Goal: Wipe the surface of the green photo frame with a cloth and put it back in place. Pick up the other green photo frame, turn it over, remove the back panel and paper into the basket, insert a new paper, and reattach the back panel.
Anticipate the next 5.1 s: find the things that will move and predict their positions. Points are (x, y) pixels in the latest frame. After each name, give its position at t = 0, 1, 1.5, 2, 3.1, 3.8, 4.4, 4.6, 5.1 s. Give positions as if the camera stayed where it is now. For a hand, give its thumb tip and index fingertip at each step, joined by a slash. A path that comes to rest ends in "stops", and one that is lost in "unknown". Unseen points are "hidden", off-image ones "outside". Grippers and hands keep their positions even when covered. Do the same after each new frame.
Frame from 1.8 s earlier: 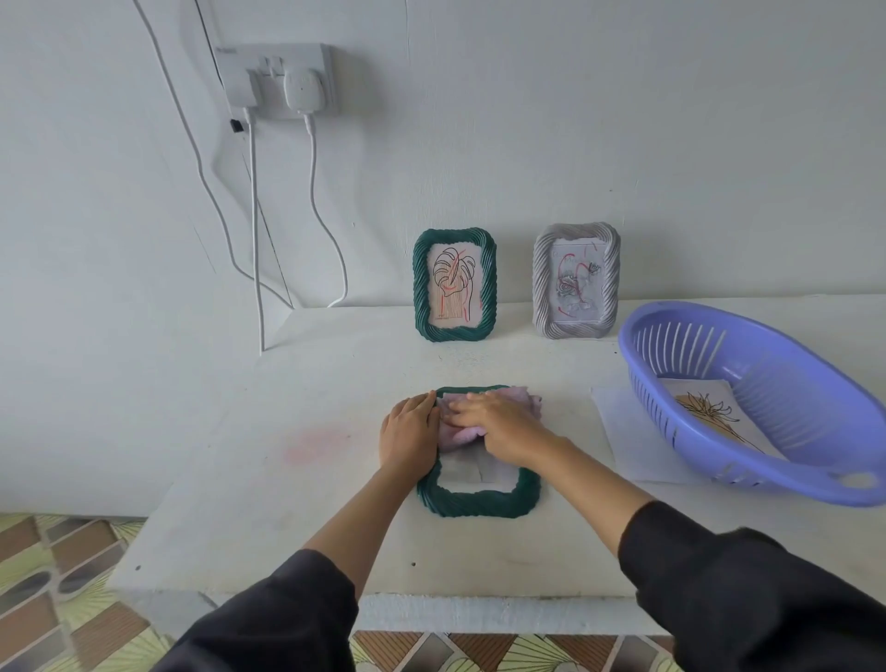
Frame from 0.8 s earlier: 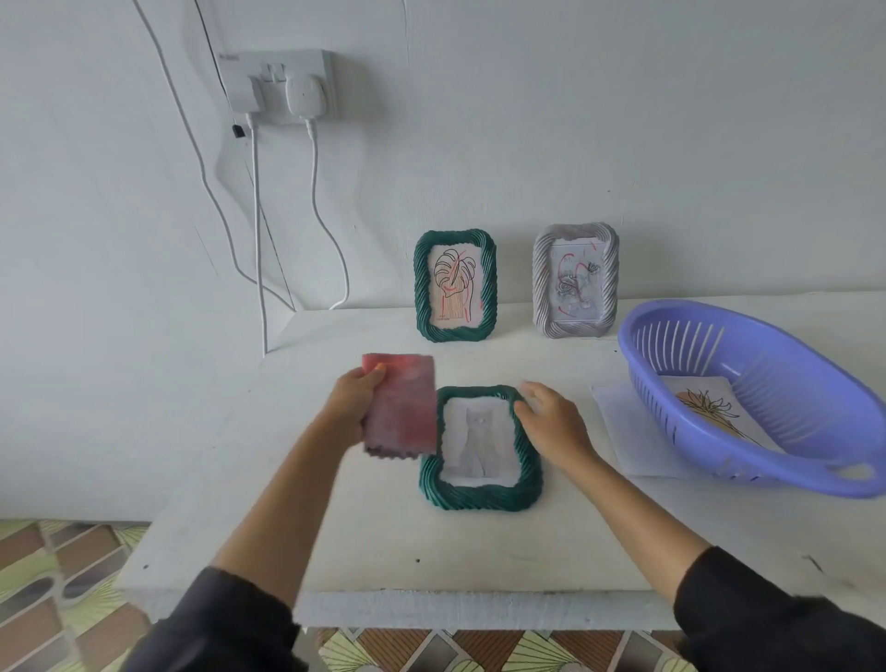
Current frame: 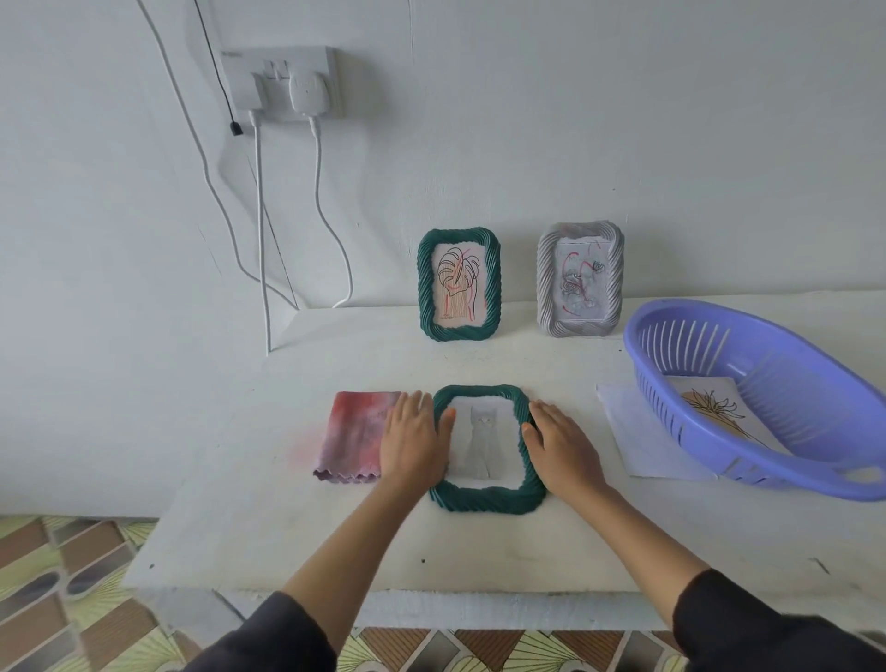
green photo frame with cat drawing: (485, 449) (408, 344) (332, 279) (341, 287) stops
green photo frame: (460, 284) (460, 284) (460, 284) (460, 284) (460, 284) (460, 284) (460, 287) (464, 291) (505, 320)
paper with leaf drawing: (460, 284) (460, 284) (460, 284) (460, 284) (460, 284) (460, 284) (460, 288) (464, 292) (500, 321)
left hand: (449, 406)/(423, 387) (371, 335)/(374, 303) (305, 284)/(302, 261) (315, 291)/(313, 272) (307, 319)/(313, 297) (360, 272)/(367, 254) (427, 314)/(424, 268) (428, 315)/(425, 271) (459, 332)/(456, 322)
right hand: (528, 423)/(534, 397) (440, 339)/(446, 326) (361, 287)/(357, 269) (366, 295)/(367, 283) (371, 321)/(379, 302) (444, 290)/(441, 279) (494, 307)/(498, 262) (497, 306)/(506, 264) (514, 302)/(516, 263)

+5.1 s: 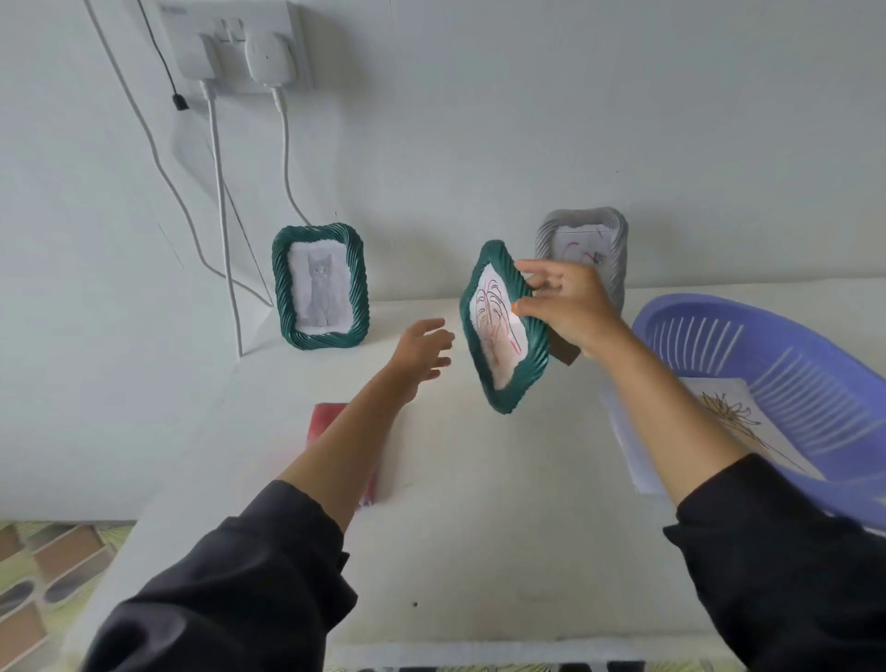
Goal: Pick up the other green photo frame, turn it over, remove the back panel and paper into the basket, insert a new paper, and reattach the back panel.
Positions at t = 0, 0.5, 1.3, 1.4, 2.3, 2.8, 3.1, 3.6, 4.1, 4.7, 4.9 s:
green photo frame: (503, 326) (490, 412) (497, 439) stops
brown back panel: hidden (491, 415) (498, 438) stops
left hand: (450, 336)/(447, 324) (446, 361)/(447, 337) (434, 389)/(434, 385) (436, 379)/(435, 367) (452, 374)/(453, 378) (452, 391)/(448, 384) (455, 426)/(452, 423) (471, 489)/(462, 464) (473, 505)/(472, 486) (474, 490)/(469, 479) (454, 442)/(449, 431)
right hand: (513, 305)/(514, 259) (480, 357)/(474, 343) (504, 421)/(503, 407) (523, 390)/(515, 381) (521, 378)/(519, 380) (529, 385)/(514, 380) (542, 433)/(531, 431) (537, 501)/(540, 476) (538, 505)/(541, 481) (536, 502)/(542, 491) (549, 436)/(541, 422)

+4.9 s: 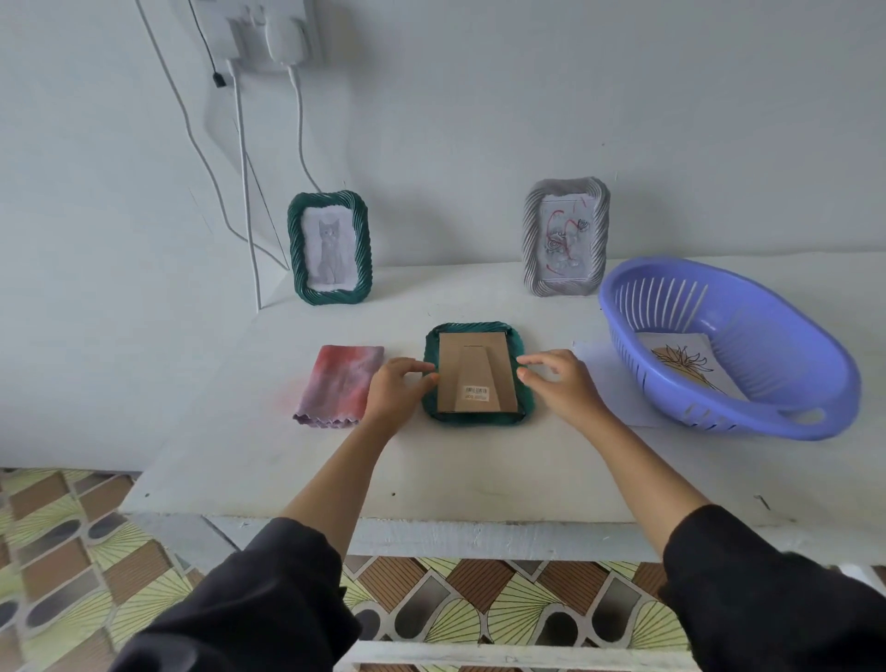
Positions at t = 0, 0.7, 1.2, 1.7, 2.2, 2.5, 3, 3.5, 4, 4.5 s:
pink and red cloth: (338, 385) (338, 385) (338, 385) (338, 385) (338, 385) (338, 385) (338, 385) (303, 384) (317, 382) (317, 382)
brown back panel: (476, 371) (476, 371) (480, 361) (465, 344) (409, 365) (397, 364) (392, 369) stops
left hand: (437, 376)/(435, 369) (440, 364)/(438, 359) (454, 354)/(444, 341) (427, 345)/(434, 325) (365, 366)/(379, 345) (354, 367)/(367, 345) (353, 364)/(364, 344) (345, 351)/(337, 344) (398, 348)/(395, 355) (452, 370)/(436, 364)
right hand: (519, 372)/(514, 362) (518, 374)/(510, 358) (519, 373)/(511, 357) (510, 374)/(504, 359) (511, 375)/(507, 360) (512, 376)/(508, 360) (512, 377)/(508, 361) (511, 376)/(507, 361) (502, 376)/(510, 355) (500, 380)/(510, 355)

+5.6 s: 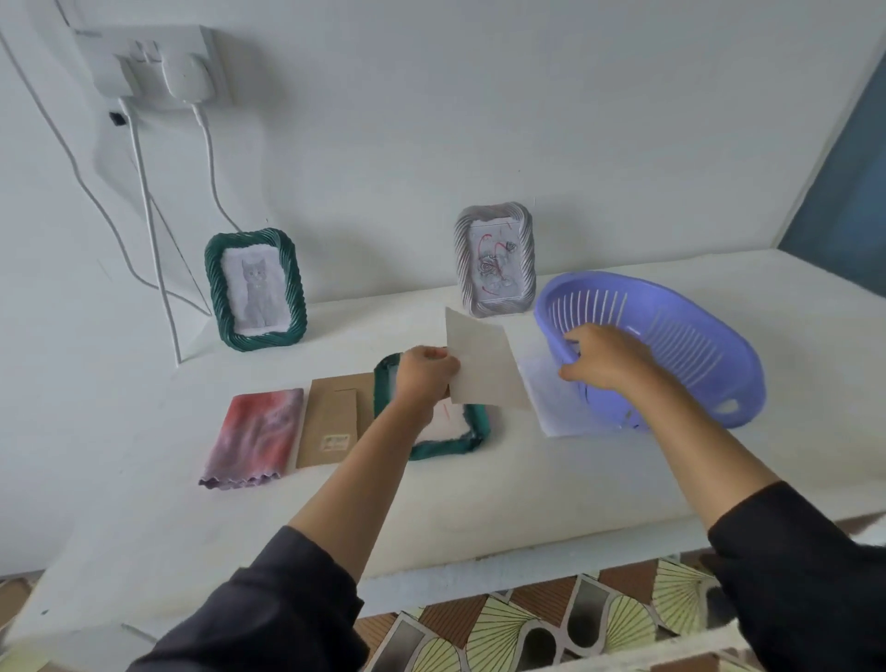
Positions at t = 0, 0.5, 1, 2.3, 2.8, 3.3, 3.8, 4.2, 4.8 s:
paper with leaf drawing: (485, 360) (568, 385) (566, 397) (557, 398) stops
paper with brown flower drawing: hidden hidden hidden (679, 353) (521, 337) (398, 393) stops
purple plastic basket: (651, 349) (674, 341) (670, 345) (659, 353) stops
left hand: (449, 367)/(453, 363) (532, 392)/(536, 387) (546, 396)/(545, 390) (555, 317)/(547, 311) (458, 342)/(469, 343) (386, 390)/(384, 385) (399, 400)/(391, 384) (399, 395)/(392, 379) (357, 409)/(329, 392)
right hand: (564, 372)/(574, 350) (583, 346)/(588, 310) (569, 370)/(584, 361) (681, 332)/(676, 319) (489, 317)/(499, 336) (447, 387)/(452, 363) (453, 400)/(455, 383) stops

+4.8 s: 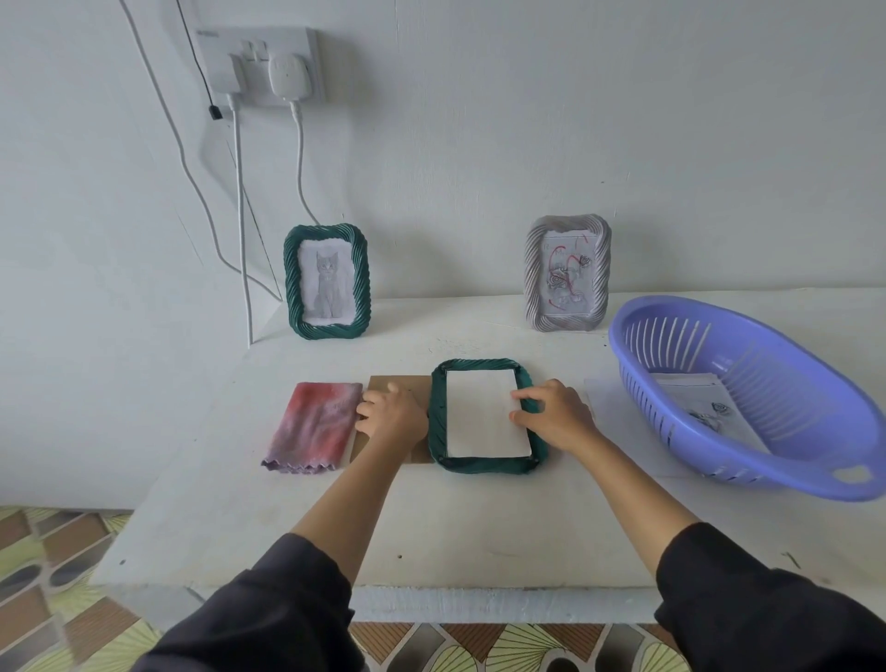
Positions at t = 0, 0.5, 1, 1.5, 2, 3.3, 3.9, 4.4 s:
brown back panel: (393, 417) (394, 419) (381, 380) (491, 403) (490, 405) (488, 416) stops
left hand: (411, 411)/(385, 390) (409, 409)/(377, 386) (399, 372)/(353, 346) (495, 387)/(461, 376) (493, 389)/(459, 388) (492, 400)/(460, 403) (447, 419)/(441, 420) (449, 435)/(438, 437)
right hand: (511, 412)/(509, 394) (512, 411)/(507, 392) (511, 402)/(511, 385) (521, 399)/(505, 390) (524, 404)/(519, 407) (512, 396)/(522, 390) (524, 426)/(529, 426) (518, 444)/(519, 436)

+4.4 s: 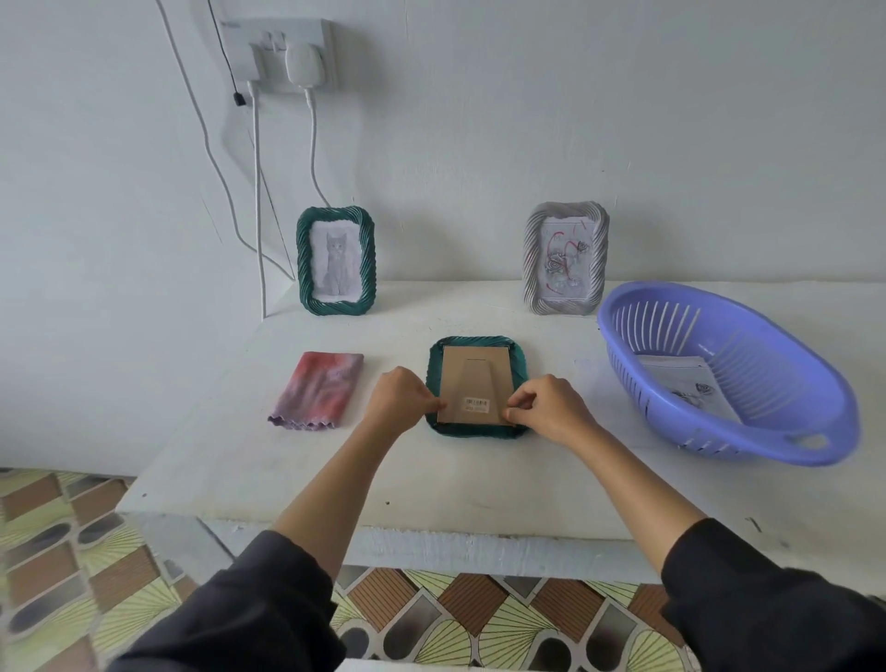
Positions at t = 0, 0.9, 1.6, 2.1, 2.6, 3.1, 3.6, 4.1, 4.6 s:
left hand: (441, 403)/(431, 405) (448, 419)/(446, 414) (449, 421)/(441, 420) (449, 416)/(438, 419) (447, 418)/(432, 421) (438, 348)/(438, 354) (447, 339)/(449, 333) (448, 342)/(451, 336) (448, 343)/(452, 344)
right hand: (504, 413)/(507, 406) (511, 424)/(511, 411) (511, 429)/(522, 426) (513, 418)/(524, 425) (518, 414)/(526, 424) (515, 354)/(514, 344) (511, 345)/(510, 340) (513, 345)/(506, 345) (519, 346)/(510, 353)

